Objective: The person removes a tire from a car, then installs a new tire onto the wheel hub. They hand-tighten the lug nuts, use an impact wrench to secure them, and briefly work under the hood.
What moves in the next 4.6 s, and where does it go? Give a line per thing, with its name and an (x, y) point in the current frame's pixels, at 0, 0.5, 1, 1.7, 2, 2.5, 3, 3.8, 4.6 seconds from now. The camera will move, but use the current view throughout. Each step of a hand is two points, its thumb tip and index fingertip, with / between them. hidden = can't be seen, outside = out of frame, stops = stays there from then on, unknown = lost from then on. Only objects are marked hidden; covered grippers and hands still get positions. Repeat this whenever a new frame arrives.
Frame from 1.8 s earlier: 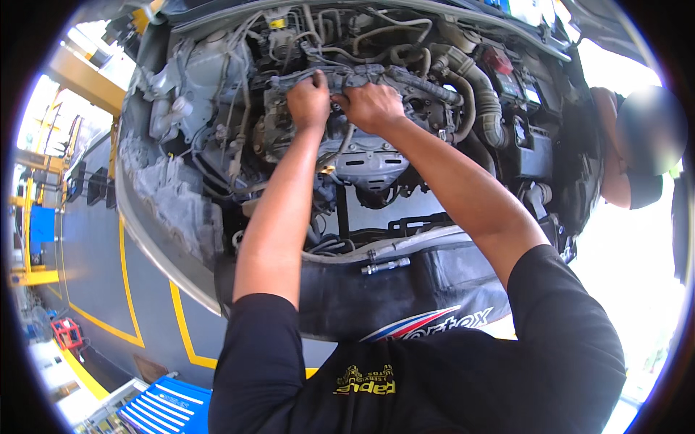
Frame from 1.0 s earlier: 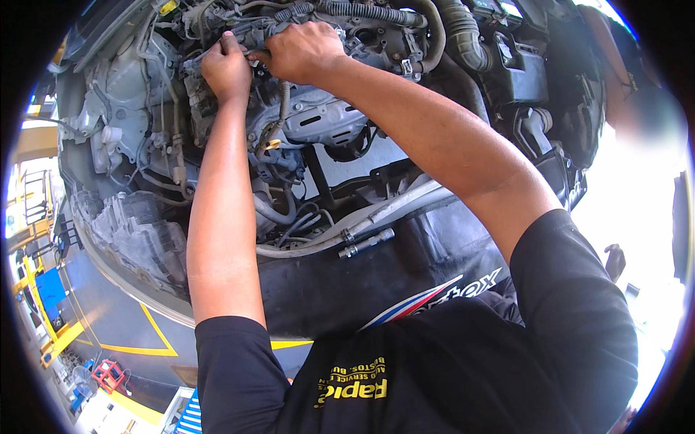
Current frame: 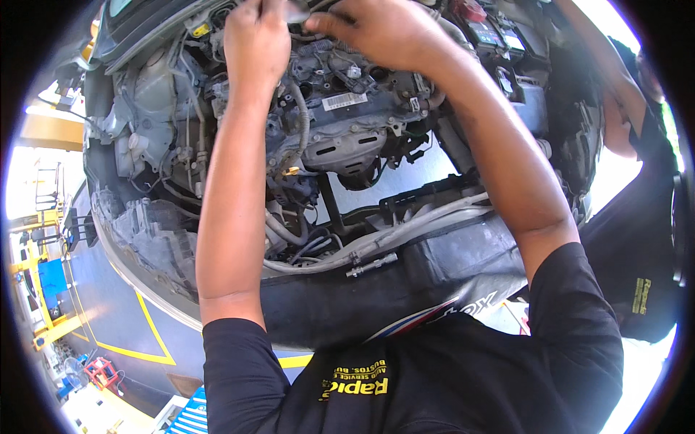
ratchet wrench with long socket extension: (301, 17) (315, 43) (313, 21) (316, 23) (319, 43) (321, 75) (326, 78) (323, 75) (316, 80)
left hand: outside/(286, 15) outside (311, 86)/(311, 67) (305, 85)/(297, 77) (302, 86)/(294, 75) (309, 82)/(309, 68) (312, 78)/(314, 66) (311, 82)/(309, 68) (311, 79)/(303, 75)
right hand: (317, 22)/(345, 31) outside/(413, 19) (347, 25)/(381, 40) (359, 31)/(383, 45) (374, 31)/(381, 41) (327, 84)/(340, 77) (327, 86)/(341, 83) (327, 82)/(347, 83) (320, 90)/(344, 92)

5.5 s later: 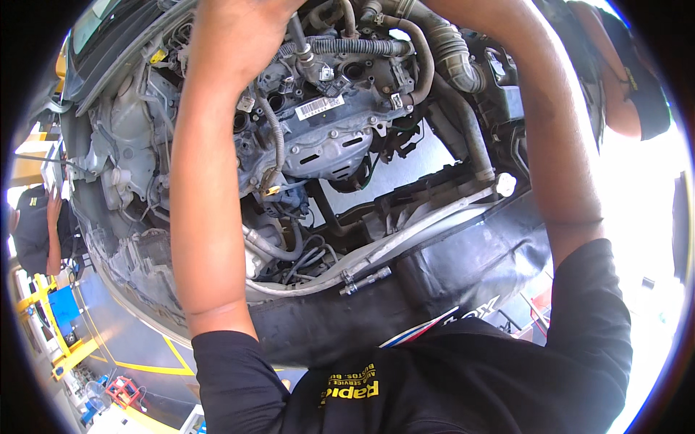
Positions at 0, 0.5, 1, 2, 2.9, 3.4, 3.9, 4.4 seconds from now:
ratchet wrench with long socket extension: (296, 29) (374, 3) outside (335, 58) (318, 58) (320, 60) (329, 1) outside
left hand: outside (340, 100)/(320, 88) (308, 108)/(291, 99) (322, 77)/(313, 62) (297, 40)/(308, 46) (302, 40)/(312, 48) outside outside
right hand: outside outside/(466, 4) (362, 7)/(387, 7) (338, 61)/(345, 50) (331, 68)/(327, 63) (330, 71)/(330, 69) (328, 17)/(340, 10) outside

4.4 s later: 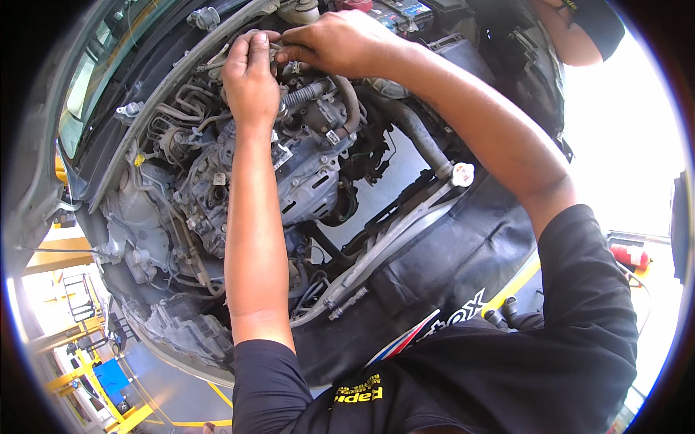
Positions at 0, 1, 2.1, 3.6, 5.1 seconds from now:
ratchet wrench with long socket extension: (277, 46) (299, 95) (307, 104) (160, 44) hidden
left hand: (258, 36)/(274, 36) (282, 92)/(290, 94) (278, 89)/(292, 91) (117, 103)/(116, 100) (491, 378)/(484, 359)
right hand: (280, 59)/(284, 42) (308, 109)/(298, 98) (306, 111)/(317, 102) (184, 50)/(188, 54) (589, 278)/(578, 271)

